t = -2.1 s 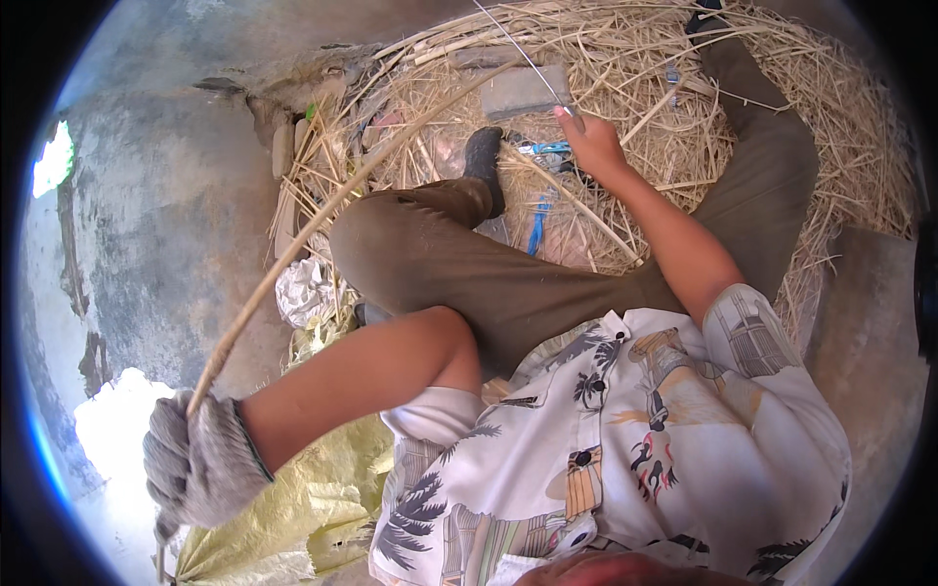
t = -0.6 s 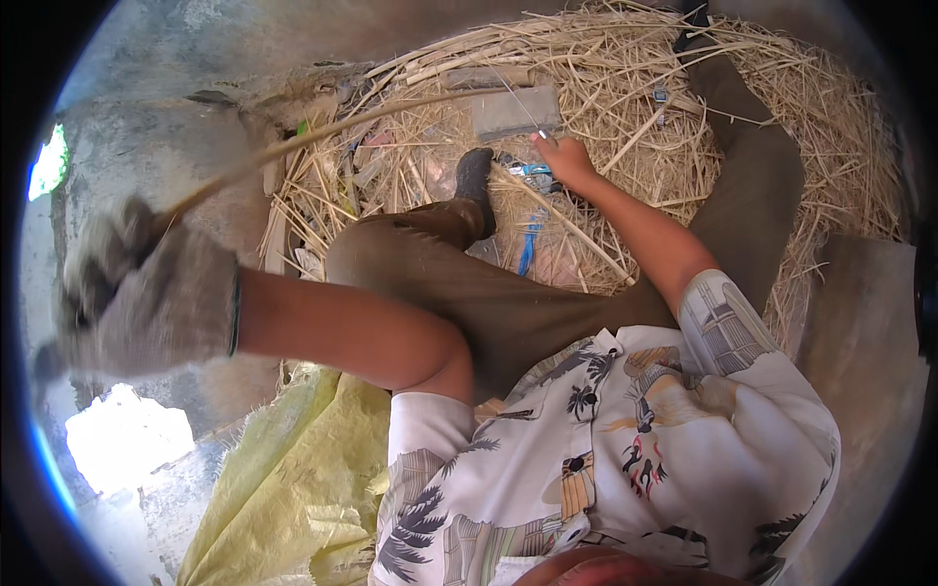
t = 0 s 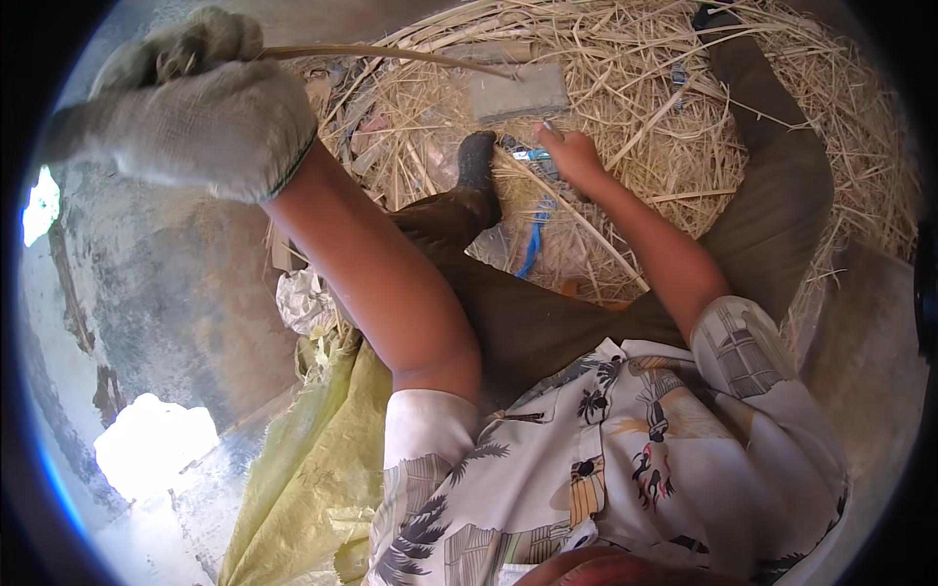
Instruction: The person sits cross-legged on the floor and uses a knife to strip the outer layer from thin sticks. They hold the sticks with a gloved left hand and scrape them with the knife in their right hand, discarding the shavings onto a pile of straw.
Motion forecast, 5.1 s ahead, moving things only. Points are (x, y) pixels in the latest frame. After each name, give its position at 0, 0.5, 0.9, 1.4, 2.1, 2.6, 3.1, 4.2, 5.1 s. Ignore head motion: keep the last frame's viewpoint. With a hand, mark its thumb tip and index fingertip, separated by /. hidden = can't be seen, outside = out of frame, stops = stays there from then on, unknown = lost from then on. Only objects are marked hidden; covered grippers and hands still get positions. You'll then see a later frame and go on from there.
long knife with wooden handle: (535, 108) (523, 102) (538, 101) (534, 104) (549, 133) (573, 123) (545, 97) (546, 124) (542, 129)
long thin bamboo stick: (293, 51) (292, 64) (284, 75) (291, 63) (340, 55) (349, 64) (341, 71) (315, 94) (300, 100)
left hand: (89, 159)/(137, 80) (114, 118)/(156, 67) (131, 137)/(143, 110) (106, 134)/(130, 97) (165, 66)/(161, 90) (170, 83)/(158, 113) (178, 86)/(160, 114) (150, 119)/(121, 149) (147, 125)/(123, 156)
right hand: (538, 127)/(558, 163) (548, 146)/(561, 153) (557, 157)/(565, 165) (551, 154)/(561, 164) (570, 175)/(584, 180) (566, 151)/(575, 163) (564, 167)/(573, 173) (560, 172)/(565, 183) (575, 174)/(587, 177)

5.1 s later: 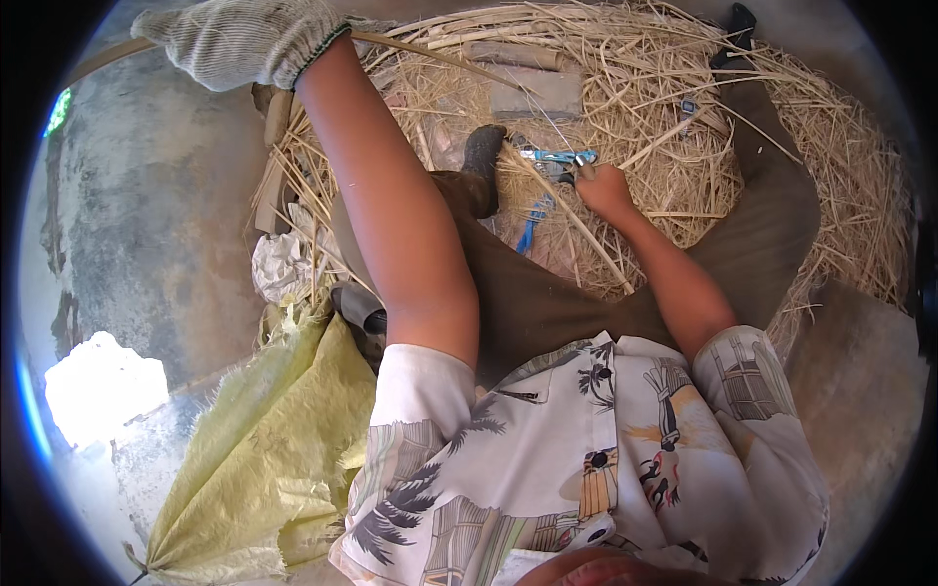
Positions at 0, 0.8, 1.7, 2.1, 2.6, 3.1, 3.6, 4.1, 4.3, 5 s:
long knife with wooden handle: (558, 133) (538, 147) (552, 113) (542, 143) (555, 126) (560, 91) (528, 140) (537, 119) (527, 68) (472, 59)
long thin bamboo stick: (361, 35) (372, 34) (333, 61) (325, 69) (312, 56) (325, 12) (346, 15) (361, 14) (383, 14) (401, 46)
left hand: (209, 9)/(174, 30) (214, 3)/(188, 25) (193, 26)/(181, 52) (186, 34)/(182, 61) (170, 79)/(167, 70) (160, 11)/outside (141, 60)/(244, 24) (151, 22)/(247, 9) unknown
right hand: (581, 180)/(591, 186) (563, 196)/(574, 205) (566, 173)/(572, 185) (552, 187)/(559, 197) (566, 179)/(571, 184) (561, 185)/(573, 197) (567, 236)/(580, 243) (552, 216)/(565, 230) (518, 168)/(531, 185) (501, 149)/(520, 166)

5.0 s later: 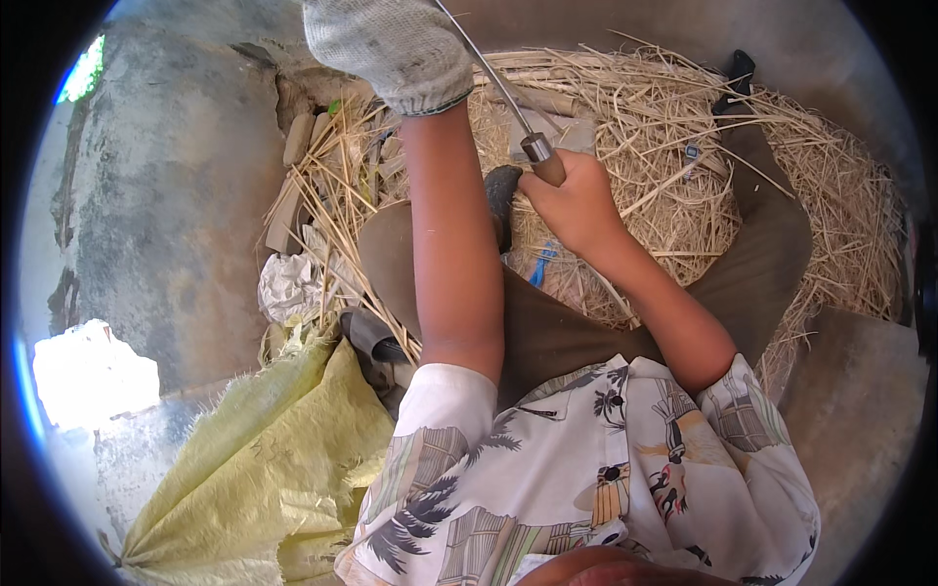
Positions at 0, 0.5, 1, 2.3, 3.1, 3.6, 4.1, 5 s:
long knife with wooden handle: (507, 98) (514, 111) (487, 113) (532, 140) (513, 136) (466, 157) (443, 186) (591, 119)
long thin bamboo stick: (478, 76) (436, 59) (414, 61) (383, 85) (307, 154) (295, 211) (298, 239) (378, 61)
left hand: outside (285, 21)/(324, 0) (257, 41)/(305, 14) (270, 42)/(284, 39) (72, 333)/(142, 294) (93, 375)/(137, 370) (164, 523)/(200, 504) (192, 102)/(302, 78)
right hand: (529, 182)/(544, 199) (534, 184)/(548, 198) (513, 191)/(526, 204) (559, 194)/(565, 196) (553, 176)/(558, 175) (534, 200)/(539, 198) (526, 205)/(529, 197) (583, 165)/(593, 175)

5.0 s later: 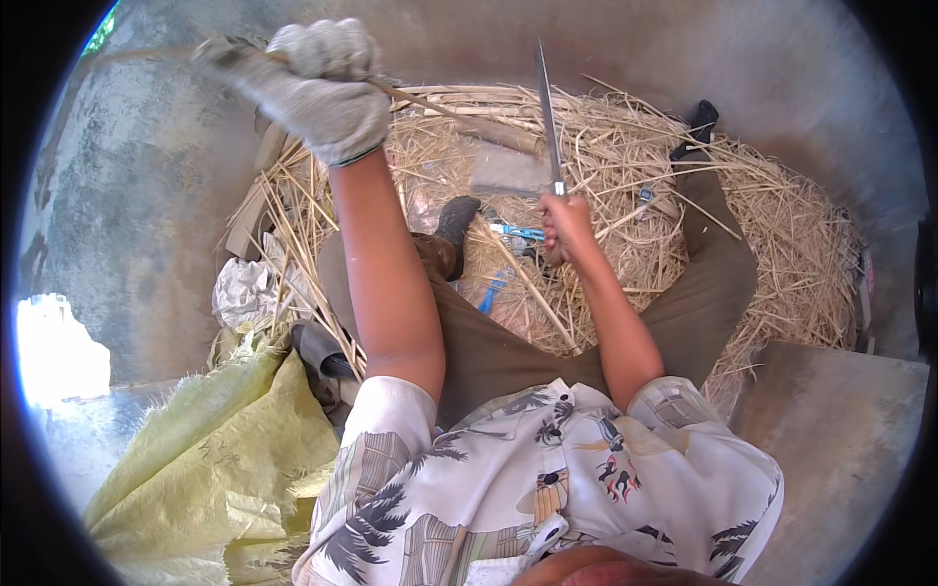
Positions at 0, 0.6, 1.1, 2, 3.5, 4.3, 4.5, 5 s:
long knife with wooden handle: (554, 158) (495, 161) (535, 185) (520, 220) (510, 221) (503, 175) (487, 146) (496, 166)
long thin bamboo stick: (374, 84) (384, 56) (379, 131) (346, 145) (392, 190) (403, 189) (409, 166) (405, 101)
left hand: (204, 85)/(304, 86) outside (172, 22)/(266, 63) (161, 61)/(272, 103) (144, 51)/(308, 113) (144, 65)/(296, 102) (137, 65)/(306, 88) (114, 104)/(230, 97)
right hand: (541, 201)/(549, 211) (501, 234)/(519, 252) (553, 285)/(576, 307) (528, 316)/(542, 332) (519, 310)/(534, 329) (501, 235)/(511, 247) (488, 223)/(500, 237) (506, 226)/(514, 232)

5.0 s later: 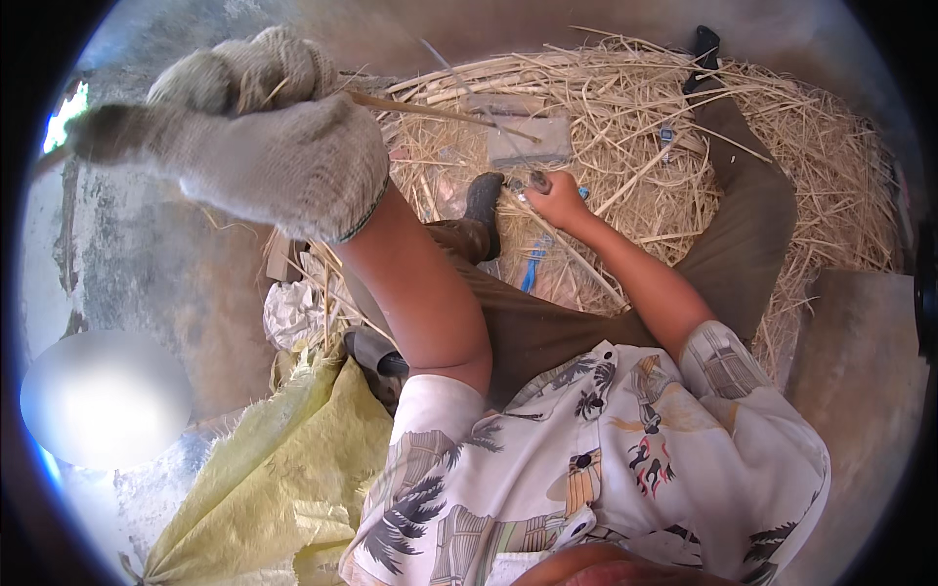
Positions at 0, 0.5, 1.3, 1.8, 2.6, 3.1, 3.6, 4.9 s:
long knife with wooden handle: (506, 136) (468, 146) (461, 142) (460, 145) (478, 146) (468, 155) (455, 149) (549, 152)
long thin bamboo stick: (363, 100) (290, 255) (353, 107) (339, 120) (381, 126) (367, 140) (402, 133) (387, 72)
left hand: (102, 192)/(195, 153) (95, 482)/(156, 465) (147, 163)/(185, 111) (227, 102)/(186, 126) (165, 162)/(207, 106) (150, 163)/(201, 117) (179, 128)/(221, 97) (213, 84)/(334, 43)
right hand: (530, 194)/(540, 198) (518, 194)/(527, 198) (497, 220)/(507, 228) (490, 220)/(506, 233) (509, 218)/(521, 225) (506, 218)/(521, 226) (503, 203)/(513, 208) (549, 191)/(555, 199)

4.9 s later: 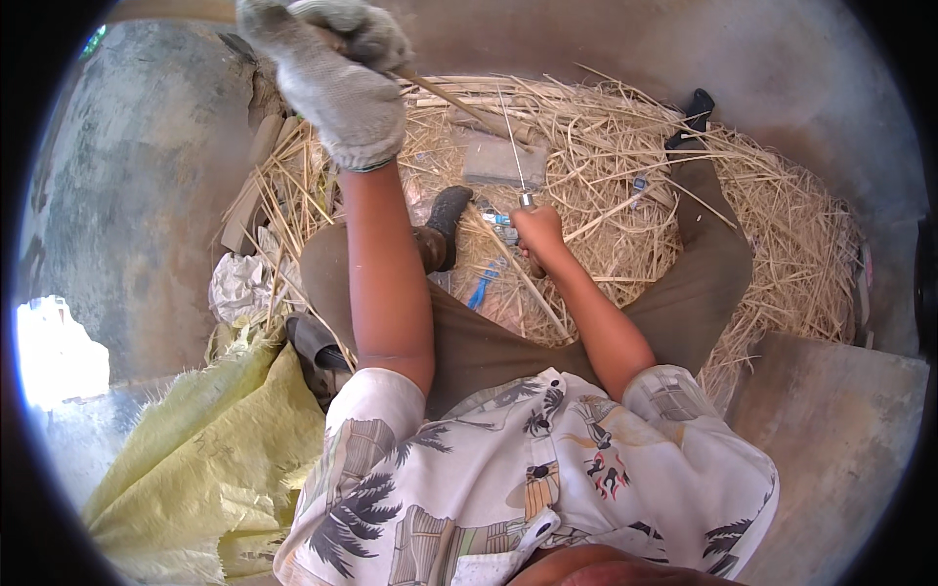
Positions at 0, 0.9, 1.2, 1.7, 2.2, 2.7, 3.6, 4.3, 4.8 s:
long knife with wooden handle: (522, 179) (516, 175) (434, 158) (556, 155) (553, 118) (541, 106) (861, 100) (593, 200) (566, 321)
long thin bamboo stick: (402, 72) (316, 125) (296, 144) (232, 267) (315, 133) (427, 110) hidden (197, 406) (173, 279)
left hand: (235, 36)/(359, 28) (57, 201)/(167, 172) (51, 224)/(160, 188) (90, 486)/(124, 458) (98, 123)/(195, 139) outside/(315, 38) (498, 171)/(490, 101) (166, 409)/(199, 212) unknown
right hand: (514, 217)/(518, 225) (508, 216)/(511, 225) (480, 215)/(490, 222) (542, 197)/(545, 208) (524, 173)/(532, 189) (486, 191)/(505, 184) (812, 73)/(771, 99) (574, 158)/(581, 174) (543, 361)/(566, 367)

